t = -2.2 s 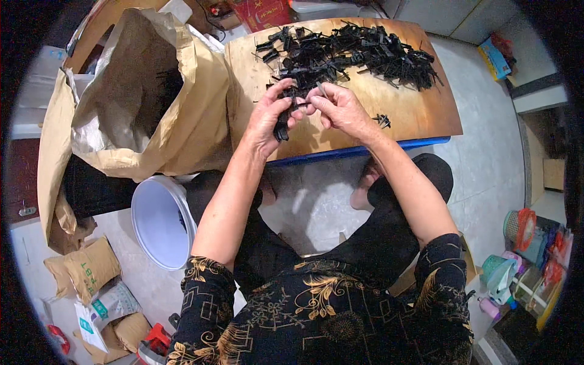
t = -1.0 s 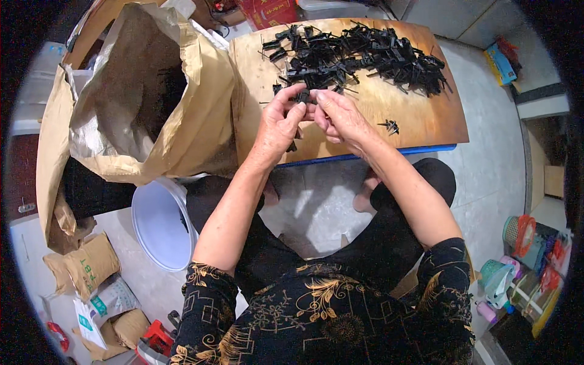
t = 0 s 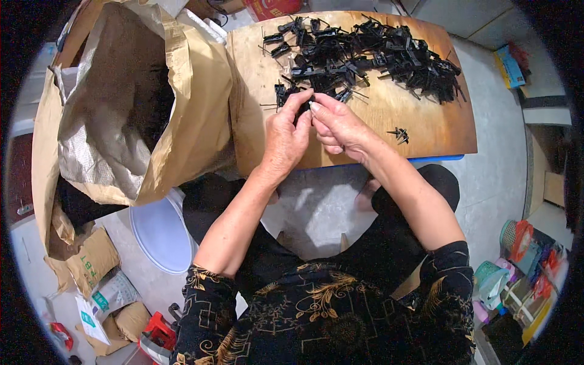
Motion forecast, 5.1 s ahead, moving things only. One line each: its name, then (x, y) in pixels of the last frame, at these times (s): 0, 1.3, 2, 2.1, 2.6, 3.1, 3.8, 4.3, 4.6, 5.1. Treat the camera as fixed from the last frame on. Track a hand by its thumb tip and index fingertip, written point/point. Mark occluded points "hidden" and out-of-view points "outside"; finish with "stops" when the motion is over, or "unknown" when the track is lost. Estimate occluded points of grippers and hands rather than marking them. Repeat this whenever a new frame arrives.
small metal trimming blade: (312, 105) (334, 114) (321, 104) (323, 100) (312, 97) (307, 100) (320, 95) (329, 91) (344, 93) (331, 94)
bunch of black plastic parts: (304, 107) hidden (315, 104) (312, 102) (295, 94) (297, 99) (299, 105) (302, 100) (318, 111) (317, 112)
left hand: (307, 113)/(310, 93) (319, 143)/(312, 96) (321, 117)/(319, 82) (320, 114)/(316, 79) (308, 103)/(298, 76) (307, 106)/(301, 92) (304, 114)/(298, 96) (297, 94)/(297, 78) (314, 108)/(324, 88) (322, 119)/(328, 99)
right hand: (313, 104)/(305, 102) (337, 110)/(340, 123) (316, 110)/(323, 124) (315, 110)/(322, 124) (317, 101)/(310, 107) (313, 102)/(308, 106) (307, 106)/(309, 111) (325, 96)/(320, 100) (334, 99)/(330, 102) (323, 105)/(321, 107)

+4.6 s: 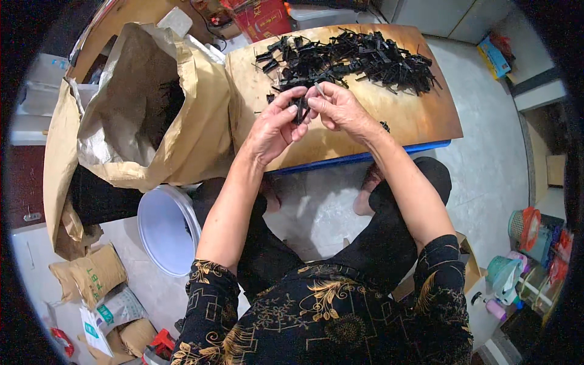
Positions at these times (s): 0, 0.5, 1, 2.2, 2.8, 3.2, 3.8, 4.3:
small metal trimming blade: (320, 91) (310, 94) (294, 100) (331, 74) (313, 99) (314, 99) (316, 99) (304, 99)
bunch of black plastic parts: (299, 109) (299, 110) (287, 102) (282, 102) (302, 117) (293, 137) (303, 115) (295, 101)
left hand: (295, 105)/(304, 90) (304, 115)/(308, 99) (290, 109)/(291, 93) (284, 97)/(285, 89) (308, 110)/(300, 93) (312, 115)/(306, 95) (313, 123)/(311, 104) (297, 107)/(296, 92)
right hand: (311, 97)/(310, 101) (304, 104)/(303, 107) (297, 99)/(289, 106) (334, 74)/(340, 64) (313, 101)/(312, 106) (314, 109)/(308, 116) (307, 111)/(308, 107) (308, 95)/(300, 100)

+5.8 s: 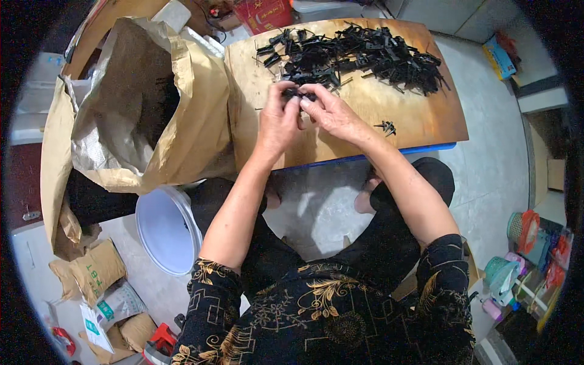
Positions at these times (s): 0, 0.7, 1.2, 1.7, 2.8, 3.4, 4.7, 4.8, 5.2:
small metal trimming blade: hidden (320, 96) (312, 98) (300, 108) (339, 86) (336, 92) hidden hidden hidden
bunch of black plastic parts: (296, 96) (297, 119) (298, 112) (294, 110) (283, 129) (293, 143) (187, 225) stops
black plastic part with stems: hidden hidden hidden hidden (337, 82) (346, 77) (349, 91) (350, 91) (353, 83)
left hand: (296, 101)/(293, 88) (304, 109)/(309, 96) (310, 121)/(309, 103) (304, 115)/(299, 106) (281, 92)/(287, 105) (309, 115)/(313, 112) (164, 214)/(159, 208) (168, 211)/(165, 204) (312, 130)/(313, 117)
right hand: (304, 102)/(301, 94) (310, 105)/(310, 108) (302, 108)/(305, 115) (302, 109)/(301, 118) (340, 91)/(348, 91) (346, 82)/(352, 73) (356, 94)/(360, 92) (355, 95)/(359, 93) (363, 87)/(366, 90)

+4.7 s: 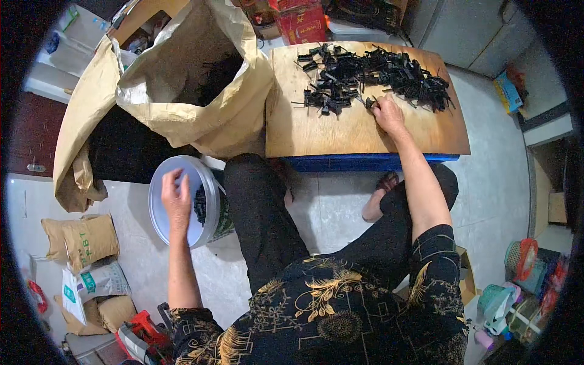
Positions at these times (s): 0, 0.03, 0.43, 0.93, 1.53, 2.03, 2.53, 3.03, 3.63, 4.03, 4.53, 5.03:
small metal trimming blade: hidden hidden hidden (357, 102) (359, 91) (352, 97) (338, 104) (343, 104) (349, 103) (352, 103) (345, 102) (345, 100)
black plastic part with stems: (370, 104) (371, 104) (375, 96) (346, 99) (346, 110) (340, 110) (331, 104) (328, 107) (326, 103) (335, 113) stops
left hand: (187, 178)/(183, 172) (194, 173)/(192, 166) (341, 119)/(342, 112) (330, 94)/(339, 96) (338, 108)/(342, 107) (342, 116)/(338, 108) (338, 109)/(337, 98) (331, 114)/(332, 100) (324, 104)/(323, 93) (334, 113)/(336, 101) (340, 121)/(342, 104) (340, 121)/(341, 104)
right hand: (376, 107)/(379, 106) (375, 107)/(378, 106) (382, 100)/(385, 103) (348, 110)/(346, 112) (354, 97)/(350, 103) (345, 102)/(340, 105) (340, 102)/(332, 98) (333, 106)/(328, 99) (344, 110)/(341, 108) (343, 109)/(341, 110) (335, 110)/(339, 116) (336, 103)/(337, 114)

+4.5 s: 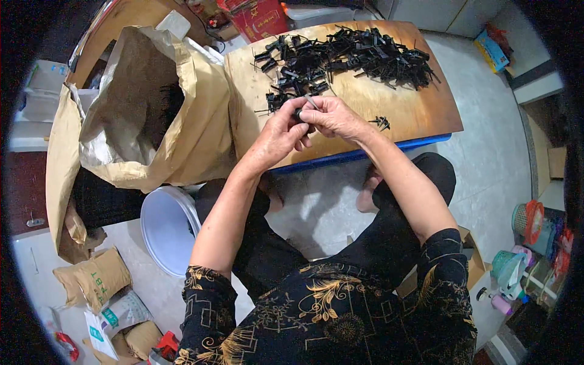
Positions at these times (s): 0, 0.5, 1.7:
black plastic part with stems: (298, 115) (300, 113) (284, 103)
left hand: (309, 126)/(309, 104) (309, 124)/(308, 103) (293, 102)/(288, 98)
right hand: (300, 114)/(307, 119) (301, 105)/(305, 116) (308, 93)/(313, 95)

